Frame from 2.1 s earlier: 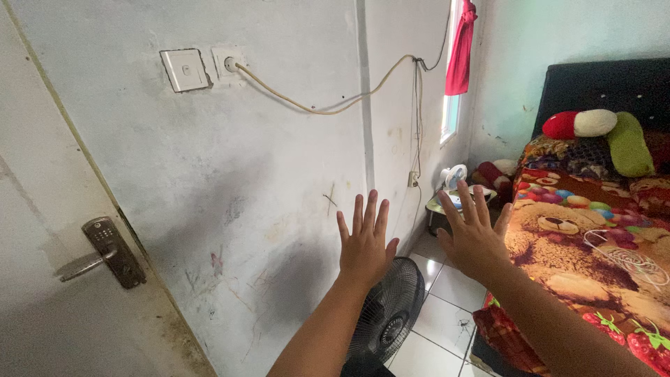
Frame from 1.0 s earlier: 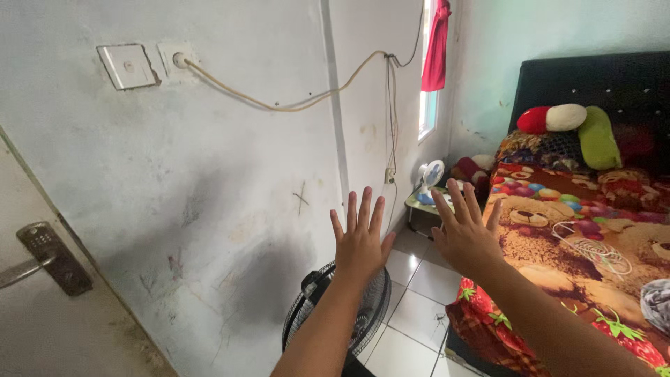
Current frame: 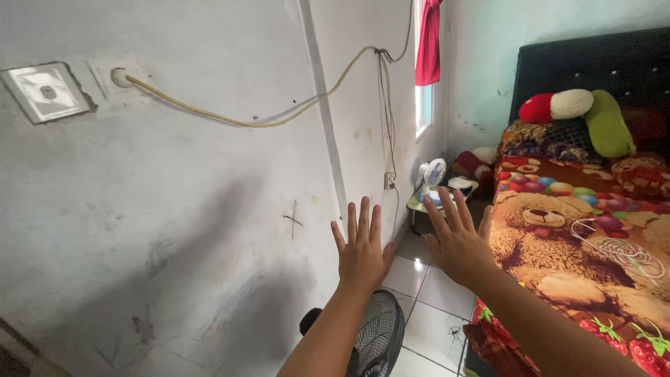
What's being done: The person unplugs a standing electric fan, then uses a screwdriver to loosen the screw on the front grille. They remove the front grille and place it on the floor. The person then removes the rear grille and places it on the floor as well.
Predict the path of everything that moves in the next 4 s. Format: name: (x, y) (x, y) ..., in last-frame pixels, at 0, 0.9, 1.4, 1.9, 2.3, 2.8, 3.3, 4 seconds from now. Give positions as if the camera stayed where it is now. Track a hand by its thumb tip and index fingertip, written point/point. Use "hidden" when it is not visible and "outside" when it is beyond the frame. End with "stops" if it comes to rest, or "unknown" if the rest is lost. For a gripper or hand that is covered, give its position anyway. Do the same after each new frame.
grey fan power plug with cord: (390, 185) (390, 185) (390, 185) (390, 185) (390, 185) (390, 185) (379, 199) (387, 178)
cream extension socket on yellow cable: (388, 180) (388, 180) (388, 180) (388, 180) (388, 180) (388, 180) (375, 205) (380, 187)
left hand: (391, 245)/(375, 207) (412, 190)/(396, 160) (377, 179)/(367, 153) (382, 181)/(374, 163) (377, 201)/(371, 188) (370, 209)/(363, 208) (369, 217)/(366, 226) (375, 192)/(382, 200)
right hand: (428, 239)/(428, 200) (434, 178)/(426, 147) (409, 164)/(400, 139) (397, 176)/(391, 159) (395, 205)/(393, 196) (385, 219)/(388, 214) (385, 221)/(384, 223) (387, 199)/(386, 205)

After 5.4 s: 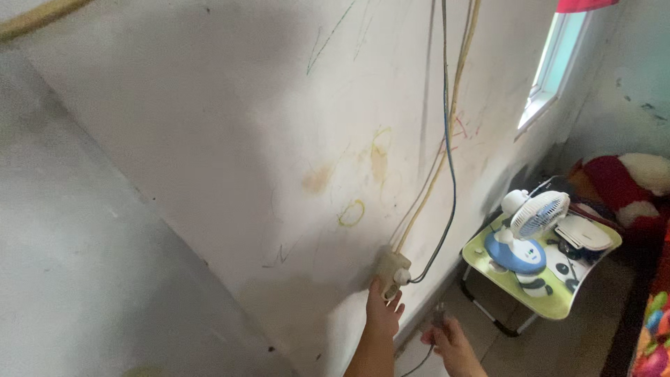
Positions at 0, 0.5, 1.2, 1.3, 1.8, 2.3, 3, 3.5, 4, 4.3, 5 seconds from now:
grey fan power plug with cord: (439, 316) (419, 309) outside hidden hidden hidden outside outside hidden hidden hidden
cream extension socket on yellow cable: (390, 273) (463, 225) stops
left hand: (374, 276)/(382, 280) (389, 285)/(384, 285) outside outside unknown
right hand: (437, 326)/(434, 324) (419, 321)/(417, 318) outside outside unknown

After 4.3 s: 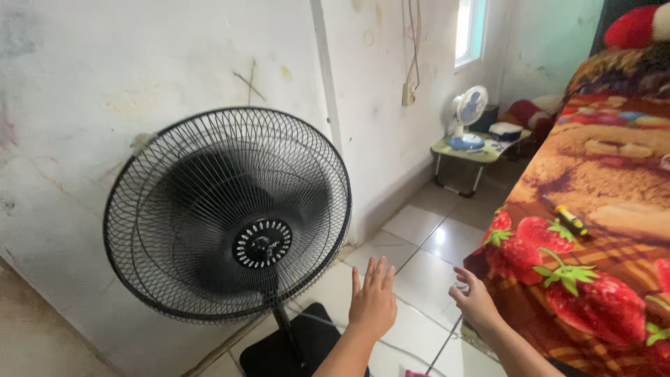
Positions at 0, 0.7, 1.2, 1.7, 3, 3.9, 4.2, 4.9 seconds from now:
green and yellow screwdriver: (567, 218) (567, 218) (567, 218) (557, 225) (461, 147) (277, 82) (250, 90) (270, 103)
left hand: (392, 300)/(390, 268) (470, 242)/(478, 213) (504, 248)/(496, 215) (462, 218)/(458, 189) (367, 227)/(367, 173) (171, 151)/(134, 128) (205, 162)/(203, 171) (172, 159)/(173, 174)
right hand: (451, 291)/(456, 270) (529, 265)/(528, 242) (553, 252)/(558, 226) (558, 231)/(565, 213) (500, 164)/(477, 150) (311, 99)/(315, 77) (281, 88)/(286, 87) (289, 91)/(294, 91)

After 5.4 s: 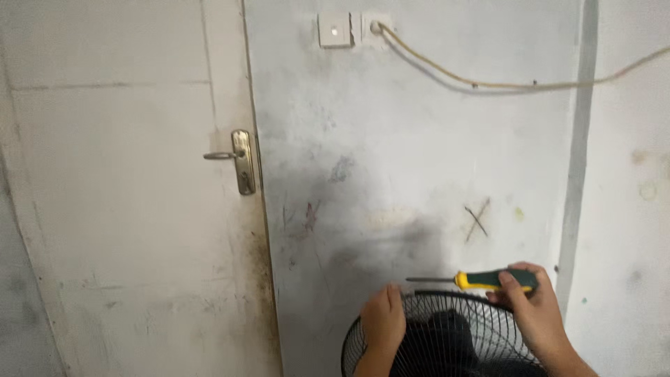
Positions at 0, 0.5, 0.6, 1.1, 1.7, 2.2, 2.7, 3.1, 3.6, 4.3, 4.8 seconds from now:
green and yellow screwdriver: (476, 281) (474, 286) (472, 283) (464, 268) (465, 276) (463, 274) (465, 275) (466, 272) (464, 272) (462, 272) (461, 268)
left hand: (392, 284)/(395, 310) (391, 286)/(396, 303) (391, 287)/(395, 308) (393, 287)/(396, 310) (389, 286)/(397, 300) (407, 303)/(400, 284) (407, 306)/(396, 285) stops
right hand: (505, 275)/(511, 271) (499, 275)/(506, 270) (498, 275)/(505, 270) (486, 259)/(498, 244) (512, 268)/(506, 259) (505, 267)/(499, 253) (505, 265)/(500, 261) (499, 255)/(497, 250) (501, 262)/(500, 247) (495, 260)/(500, 244) (502, 261)/(500, 247)

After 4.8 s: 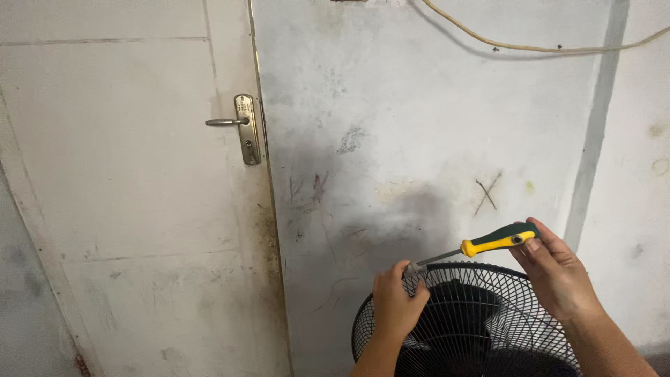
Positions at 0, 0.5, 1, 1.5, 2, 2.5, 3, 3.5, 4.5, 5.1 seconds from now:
right hand: (529, 239)/(524, 224) (519, 227)/(520, 220) (527, 243)/(529, 222) (522, 236)/(524, 226) (526, 242)/(527, 223) (528, 243)/(539, 223) (521, 239)/(525, 219) (523, 237)/(522, 220) (518, 244)/(534, 220) (527, 242)/(534, 231)

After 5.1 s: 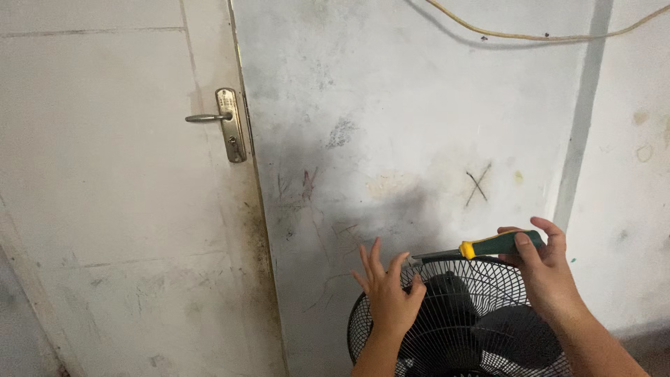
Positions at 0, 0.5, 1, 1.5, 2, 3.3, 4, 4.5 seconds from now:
right hand: (521, 233)/(526, 221) (518, 233)/(521, 213) (518, 230)/(527, 212) (518, 228)/(515, 213) (520, 229)/(521, 214) (510, 234)/(524, 212) (517, 236)/(532, 218) (515, 228)/(521, 211)

